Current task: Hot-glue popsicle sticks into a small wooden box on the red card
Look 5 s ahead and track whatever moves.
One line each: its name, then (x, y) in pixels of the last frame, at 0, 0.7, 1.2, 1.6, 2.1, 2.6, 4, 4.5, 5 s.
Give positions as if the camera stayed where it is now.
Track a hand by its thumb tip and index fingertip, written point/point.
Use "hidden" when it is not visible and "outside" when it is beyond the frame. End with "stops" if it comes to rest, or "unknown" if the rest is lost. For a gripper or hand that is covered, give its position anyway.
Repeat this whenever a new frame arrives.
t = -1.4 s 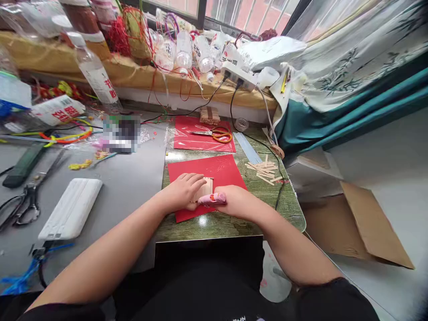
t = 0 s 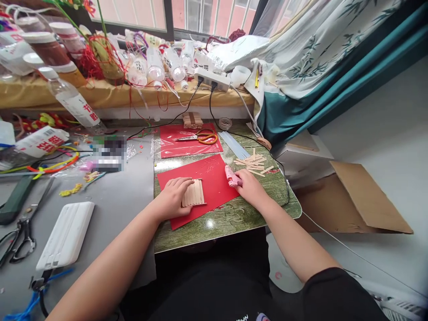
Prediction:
popsicle stick box: (194, 193) (192, 192) (190, 193) (192, 193) (191, 191) (191, 192) (180, 175) (174, 177) (187, 181)
left hand: (189, 205)/(195, 183) (186, 204)/(194, 181) (187, 203)/(195, 181) (187, 204)/(197, 182) (184, 204)/(188, 177) (184, 205)/(188, 178) (180, 189)/(178, 164) (159, 169)/(183, 166) (174, 175)/(193, 173)
right hand: (236, 183)/(233, 178) (205, 209)/(202, 185) (196, 206)/(192, 177) (197, 205)/(192, 178) (195, 207)/(192, 178) (194, 207)/(192, 178) (205, 188)/(203, 170) (204, 191)/(202, 175) (197, 206)/(186, 192)

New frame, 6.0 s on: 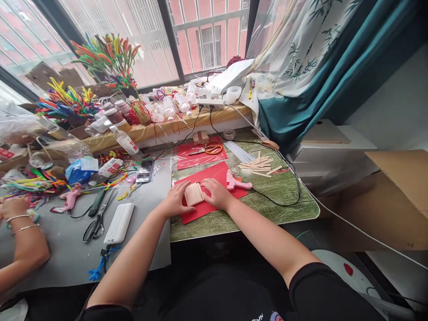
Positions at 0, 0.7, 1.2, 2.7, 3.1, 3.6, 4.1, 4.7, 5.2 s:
popsicle stick box: (193, 194) (190, 194) (190, 197) (193, 193) (195, 192) (201, 189) (196, 188) (195, 191) (194, 192)
left hand: (194, 209)/(192, 182) (189, 208)/(186, 185) (184, 206)/(185, 185) (180, 191)/(184, 193) (187, 191)/(189, 188) (205, 198)/(200, 175) (195, 199)/(196, 176) stops
right hand: (203, 194)/(198, 187) (196, 206)/(191, 196) (196, 211)/(192, 187) (199, 197)/(201, 197) (200, 199)/(203, 201) (228, 179)/(225, 179) (251, 169)/(249, 166) (249, 165)/(248, 166) (241, 164)/(239, 165)

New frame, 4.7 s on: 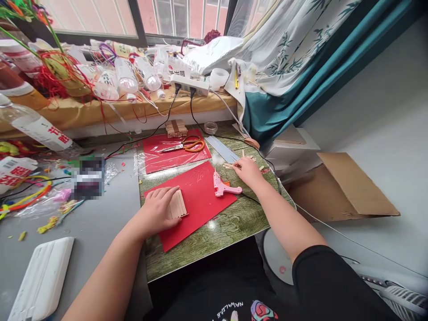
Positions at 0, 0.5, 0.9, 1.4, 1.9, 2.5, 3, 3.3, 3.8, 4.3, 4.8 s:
popsicle stick box: (177, 205) (176, 206) (178, 204) (178, 203) (176, 204) (179, 205) (178, 207) (177, 206) (174, 203) (169, 201) (172, 203)
single popsicle stick: (231, 166) (227, 167) (183, 190) (180, 195) (179, 195) hidden hidden hidden (183, 198) stops
left hand: (178, 216)/(179, 188) (179, 216)/(178, 189) (181, 214)/(178, 191) (180, 213)/(177, 191) (180, 213)/(178, 190) (181, 213)/(184, 193) (180, 214)/(184, 194) (179, 214)/(183, 192) (176, 213)/(178, 187) (172, 213)/(171, 183) (175, 216)/(175, 184)
right hand: (235, 167)/(234, 167) (231, 167)/(228, 168) (187, 198)/(184, 196) (184, 203)/(180, 205) (184, 204)/(179, 204) (192, 203)/(187, 201) (191, 212)/(184, 207) (192, 212)/(182, 205) (191, 213)/(183, 204) (187, 217)/(188, 214) (186, 208)/(181, 206)

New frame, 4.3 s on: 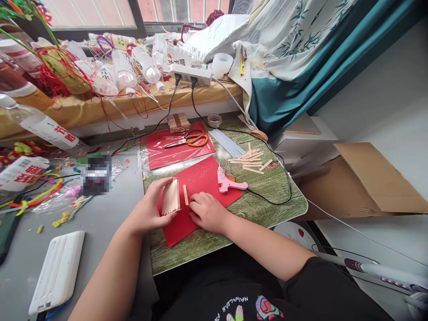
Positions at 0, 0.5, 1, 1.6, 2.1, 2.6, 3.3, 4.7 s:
pink hot glue gun: (227, 183) (227, 183) (227, 183) (223, 180) (225, 180) (203, 184) (201, 186) (204, 191)
single popsicle stick: (185, 194) (186, 193) (206, 189) (197, 210) stops
right hand: (191, 213)/(191, 210) (189, 204)/(184, 202) (218, 200)/(207, 192) (237, 188)/(224, 174) (223, 188)/(221, 178) (199, 193)/(194, 187) (193, 192)/(187, 184) (197, 199)/(193, 192)

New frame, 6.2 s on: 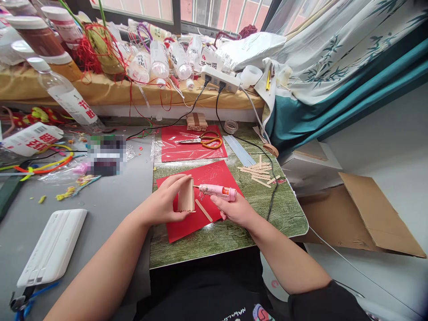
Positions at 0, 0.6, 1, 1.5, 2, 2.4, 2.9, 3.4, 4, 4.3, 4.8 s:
pink hot glue gun: (218, 192) (218, 197) (219, 199) (218, 194) (218, 196) (218, 202) stops
right hand: (210, 197)/(202, 187) (209, 205)/(202, 194) (211, 207)/(203, 196) (210, 199)/(202, 189) (209, 202)/(201, 191) (209, 209)/(201, 198) stops

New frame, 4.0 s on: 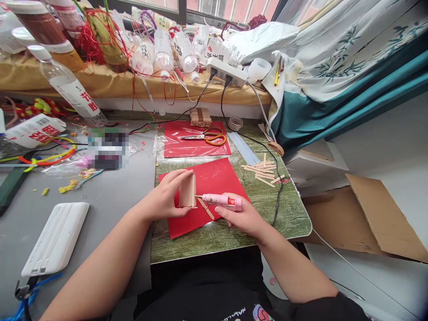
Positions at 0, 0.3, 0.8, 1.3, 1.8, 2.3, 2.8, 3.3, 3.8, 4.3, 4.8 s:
pink hot glue gun: (223, 201) (223, 199) (222, 201) (223, 205) (223, 206) (223, 199) (223, 203) (223, 206) (225, 193) (225, 186) (226, 187)
right hand: (214, 208)/(207, 199) (214, 207)/(208, 197) (213, 208)/(205, 197) (213, 213)/(204, 202) (214, 215)/(205, 203) (213, 206)/(205, 196) (213, 211)/(205, 201) (214, 217)/(204, 206) (216, 201)/(208, 189) (215, 192)/(209, 181) (215, 193)/(208, 183)

